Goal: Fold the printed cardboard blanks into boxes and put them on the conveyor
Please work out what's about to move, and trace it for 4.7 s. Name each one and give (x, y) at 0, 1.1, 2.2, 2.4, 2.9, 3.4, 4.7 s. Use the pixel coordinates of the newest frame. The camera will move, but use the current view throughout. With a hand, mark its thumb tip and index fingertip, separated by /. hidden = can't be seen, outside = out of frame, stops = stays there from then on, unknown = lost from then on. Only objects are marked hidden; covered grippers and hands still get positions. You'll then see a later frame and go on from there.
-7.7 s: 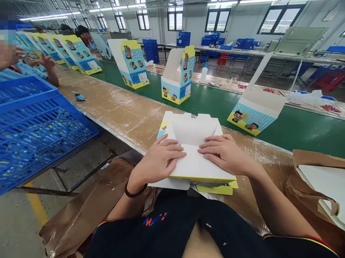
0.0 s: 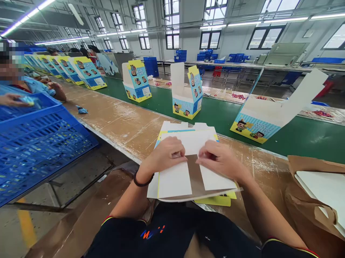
blue and yellow cardboard box: (191, 168) (192, 165) (196, 161) (196, 160) (161, 169) (202, 91) (332, 132)
left hand: (189, 158)/(182, 159) (173, 174)/(188, 175) (178, 162)/(182, 162) (177, 162)/(180, 152) (127, 171)/(119, 150) unknown
right hand: (196, 158)/(197, 158) (204, 168)/(200, 173) (220, 154)/(214, 148) (227, 148)/(217, 135) (194, 159)/(192, 161) (274, 80)/(287, 74) (257, 117)/(262, 124)

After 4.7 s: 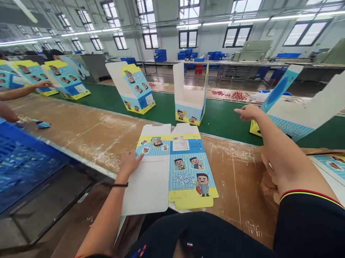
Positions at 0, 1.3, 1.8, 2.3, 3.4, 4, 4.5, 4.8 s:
blue and yellow cardboard box: (170, 168) (148, 107) (126, 135) (104, 149) (154, 173) (130, 184) (150, 171) (124, 190)
left hand: (141, 155)/(135, 153) (111, 110)/(113, 112) (62, 95)/(71, 100) (111, 111)/(119, 105) (150, 138)/(140, 151) (132, 172)/(149, 163) (151, 173)/(161, 172) (145, 166)/(137, 143)
right hand: (233, 112)/(238, 117) (221, 81)/(230, 80) (174, 149)/(170, 131) (164, 168)/(197, 109) (169, 135)/(166, 138) (187, 158)/(176, 137) (174, 163)/(172, 166) (188, 141)/(185, 131)

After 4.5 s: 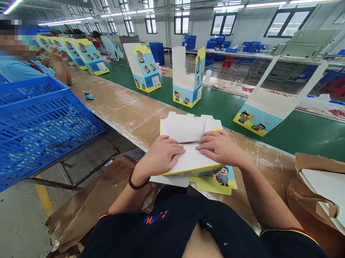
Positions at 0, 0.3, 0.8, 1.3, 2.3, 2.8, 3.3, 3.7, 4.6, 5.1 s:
blue and yellow cardboard box: (191, 147) (195, 150) (171, 157) (198, 67) outside (311, 126) stops
blue and yellow cardboard box: (205, 179) (205, 179) (205, 179) (205, 179) (205, 179) (205, 179) (192, 151) (192, 125) hidden hidden
left hand: (178, 153)/(185, 154) (175, 146)/(169, 125) (140, 158)/(130, 133) unknown
right hand: (199, 149)/(195, 152) (219, 131)/(214, 122) (195, 142)/(192, 146) outside outside/(332, 138) (243, 130)/(247, 133) (215, 133)/(219, 136) (225, 99)/(227, 96) (188, 148)/(199, 107) (187, 150)/(220, 103)

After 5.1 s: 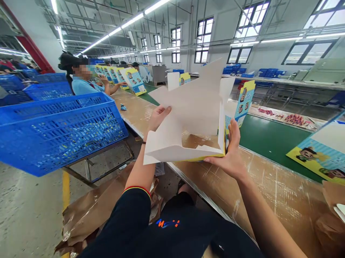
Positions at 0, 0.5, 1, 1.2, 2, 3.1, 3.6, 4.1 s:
blue and yellow cardboard box: (189, 122) (208, 150) (216, 158) (215, 159) (209, 159) (192, 162) (216, 123) hidden
left hand: (172, 104)/(168, 111) (195, 123)/(190, 125) (178, 123)/(184, 141) (198, 131)/(184, 141) (196, 160)/(195, 159) (176, 157)/(170, 138) unknown
right hand: (201, 158)/(233, 120) (250, 167)/(254, 131) (282, 154)/(256, 156) (246, 137)/(234, 135) (227, 157)/(237, 132) (221, 153)/(213, 158) (245, 101)/(261, 92) outside

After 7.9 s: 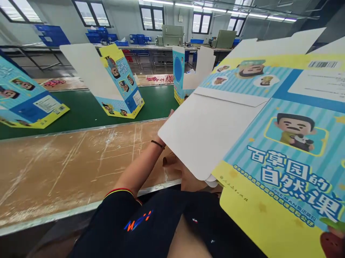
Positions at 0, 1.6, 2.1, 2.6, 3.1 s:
blue and yellow cardboard box: (115, 86) (88, 109) (87, 84) (113, 83) (130, 96)
stack of flat printed blanks: (264, 122) (173, 160) (170, 162) (161, 160) (153, 146)
left hand: (170, 109)/(182, 117) (76, 125)/(55, 116) (100, 85)/(102, 86) (132, 95)/(134, 93) (181, 149)/(186, 140)

